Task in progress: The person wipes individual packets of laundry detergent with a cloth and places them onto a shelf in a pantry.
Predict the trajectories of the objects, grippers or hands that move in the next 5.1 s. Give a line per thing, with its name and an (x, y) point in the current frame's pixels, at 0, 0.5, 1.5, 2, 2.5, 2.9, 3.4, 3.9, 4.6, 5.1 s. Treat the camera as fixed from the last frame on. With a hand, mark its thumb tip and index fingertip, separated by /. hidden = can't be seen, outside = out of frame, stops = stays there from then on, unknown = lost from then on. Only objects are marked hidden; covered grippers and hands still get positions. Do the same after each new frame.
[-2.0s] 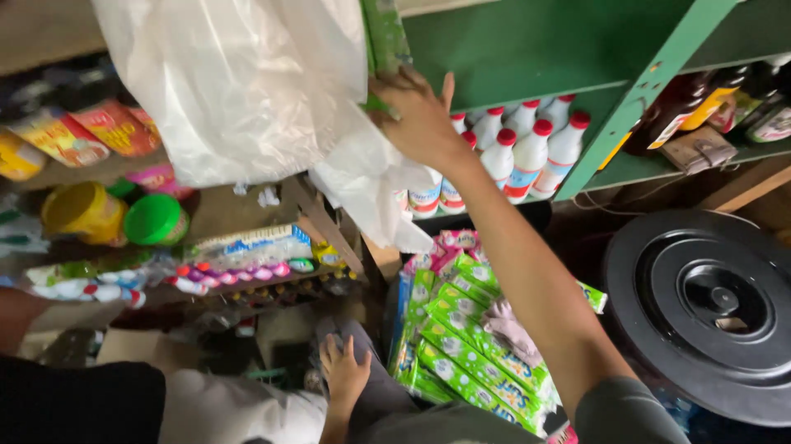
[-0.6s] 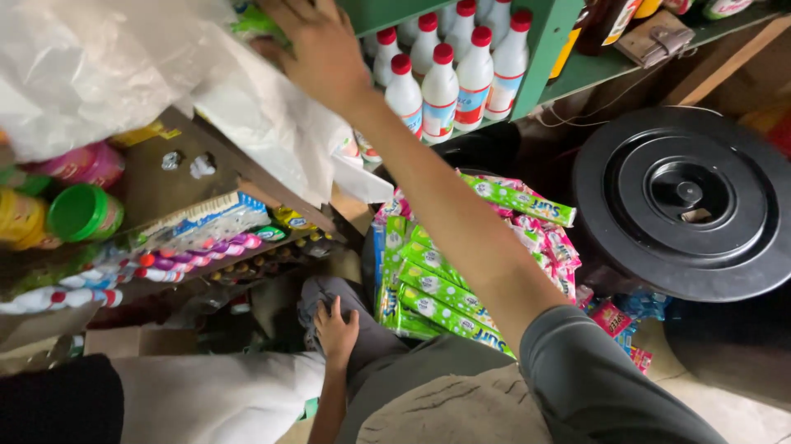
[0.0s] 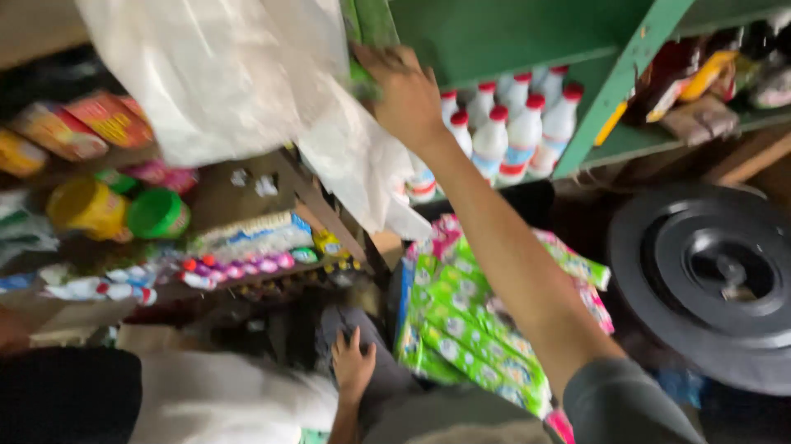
pale lilac cloth: (497, 308) (497, 308) (497, 308) (497, 308) (524, 273) (506, 286) (474, 250) (446, 366) (491, 239) (421, 332)
long green Surf detergent packet: (576, 264) (576, 264) (542, 237) (515, 233) (460, 276) (446, 293) (475, 359) (435, 302) (471, 330) (426, 273)
left hand: (373, 345)/(357, 326) (363, 339)/(336, 323) (353, 349)/(334, 329) (368, 344)/(345, 325) (398, 294)/(426, 286) (394, 285)/(419, 270) (424, 303)/(457, 296) (402, 295)/(438, 292) (455, 299)/(479, 299) (445, 321)/(464, 325)
right hand: (374, 103)/(355, 42) (431, 268)/(438, 221) (537, 270)/(543, 243) (514, 291)/(518, 281) (479, 296)/(494, 271) (501, 295)/(507, 292) (452, 275)/(473, 234) (449, 378)/(451, 347) (489, 240)/(486, 235) (432, 363)/(425, 315)

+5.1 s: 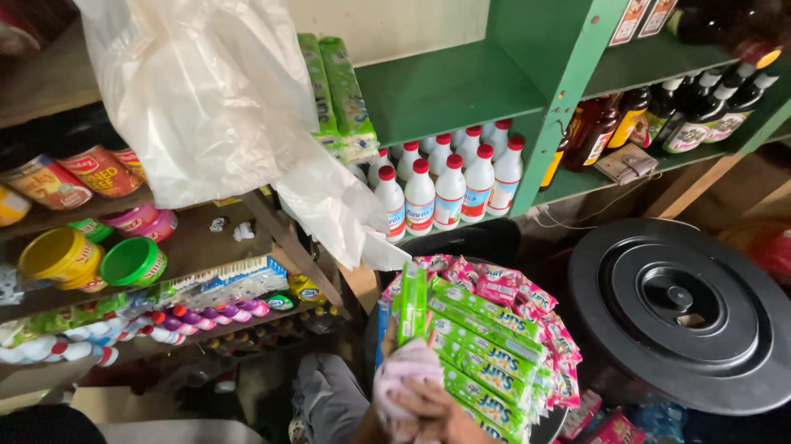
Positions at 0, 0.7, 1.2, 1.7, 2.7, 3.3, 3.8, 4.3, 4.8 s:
pale lilac cloth: (409, 380) (488, 286) (468, 346) (479, 387) (477, 345) (477, 345) (477, 345) (477, 345) (485, 341)
long green Surf detergent packet: (412, 321) (464, 373) (450, 373) (400, 322) (400, 209) (349, 118) (346, 109) (359, 126) (359, 126)
left hand: (433, 373)/(453, 375) (452, 349)/(480, 347) (437, 347)/(447, 349) (389, 293)/(404, 289) (398, 207)/(407, 188) (331, 442)/(343, 287) outside/(349, 373) unknown
right hand: (422, 415)/(413, 365) (499, 289)/(481, 289) (454, 360)/(467, 336) (487, 411)/(488, 374) (448, 312)/(434, 295) (381, 140)/(380, 122) (367, 125)/(375, 109) (447, 180)/(436, 176) (512, 324)/(505, 321)

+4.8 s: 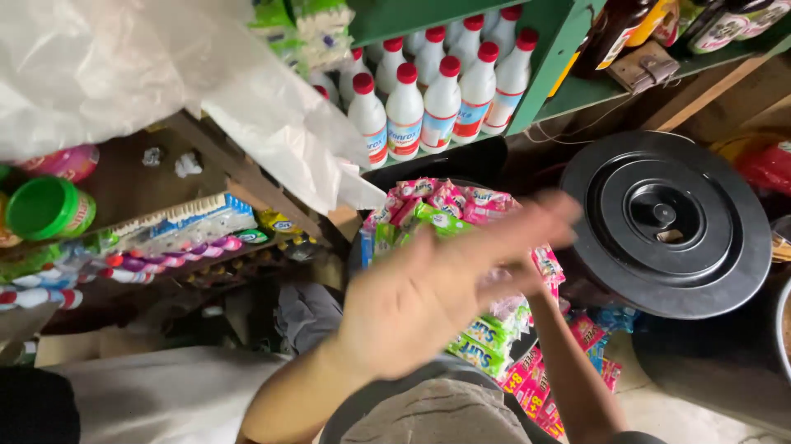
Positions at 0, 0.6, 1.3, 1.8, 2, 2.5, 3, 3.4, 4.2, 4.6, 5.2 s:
pale lilac cloth: (473, 268) (471, 256) (480, 280) (480, 280) (480, 280) (473, 255) (496, 246) (425, 271) (463, 192) (399, 341) (402, 313)
long green Surf detergent packet: (442, 221) (442, 221) (458, 207) (478, 205) (463, 192) (408, 272) (406, 253) (439, 260) (444, 314) (406, 238) (399, 226)
left hand: (428, 236)/(530, 236) (338, 264)/(323, 247) (319, 301)/(288, 294) (323, 299)/(299, 292) (345, 290)/(323, 283) (391, 258)/(429, 262) (387, 227)/(419, 212) (399, 246)/(423, 233) (420, 277)/(443, 280) (398, 281)/(418, 269) (373, 260)/(407, 224)
right hand: (497, 239)/(490, 237) (456, 263)/(475, 231) (462, 228)/(475, 210) (481, 214)/(486, 208) (482, 221)/(482, 215) (459, 265)/(453, 269) (486, 263)/(501, 247) (413, 314)/(429, 260) (460, 213)/(468, 188) (417, 402)/(390, 348) (417, 365)/(400, 313)

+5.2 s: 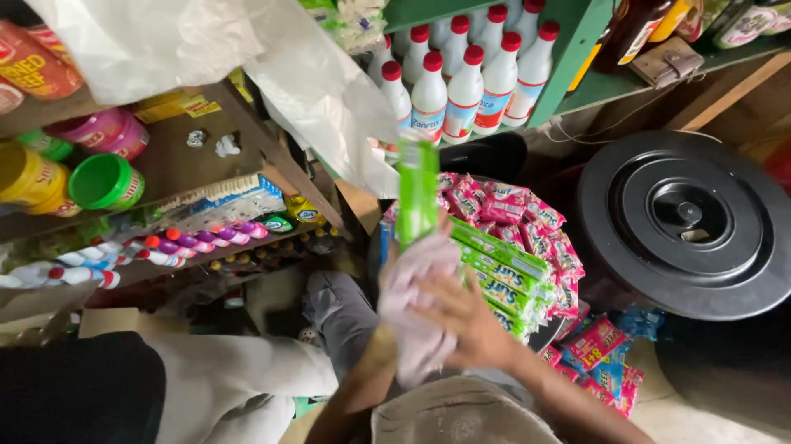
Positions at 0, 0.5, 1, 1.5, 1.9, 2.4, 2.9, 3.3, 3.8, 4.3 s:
pale lilac cloth: (418, 302) (414, 317) (482, 225) (509, 298) (503, 314) stops
long green Surf detergent packet: (418, 210) (392, 211) (422, 307) (432, 292) (405, 155) (351, 90) (321, 33) (335, 47) hidden hidden
left hand: (390, 257)/(422, 225) (392, 226)/(447, 200) (409, 277)/(438, 267) (420, 273)/(427, 250) (409, 155)/(369, 108) (340, 89)/(310, 47) (309, 102)/(321, 83) (391, 279)/(394, 259) (386, 320)/(369, 299) (365, 322)/(343, 300)
right hand: (431, 360)/(414, 308) (426, 378)/(408, 321) (467, 257)/(480, 226) (466, 320)/(472, 293) (436, 301)/(463, 236) (391, 192)/(405, 137) (334, 97)/(329, 57) (340, 55)/(324, 26) (349, 79)/(351, 23) (454, 154)/(441, 138)

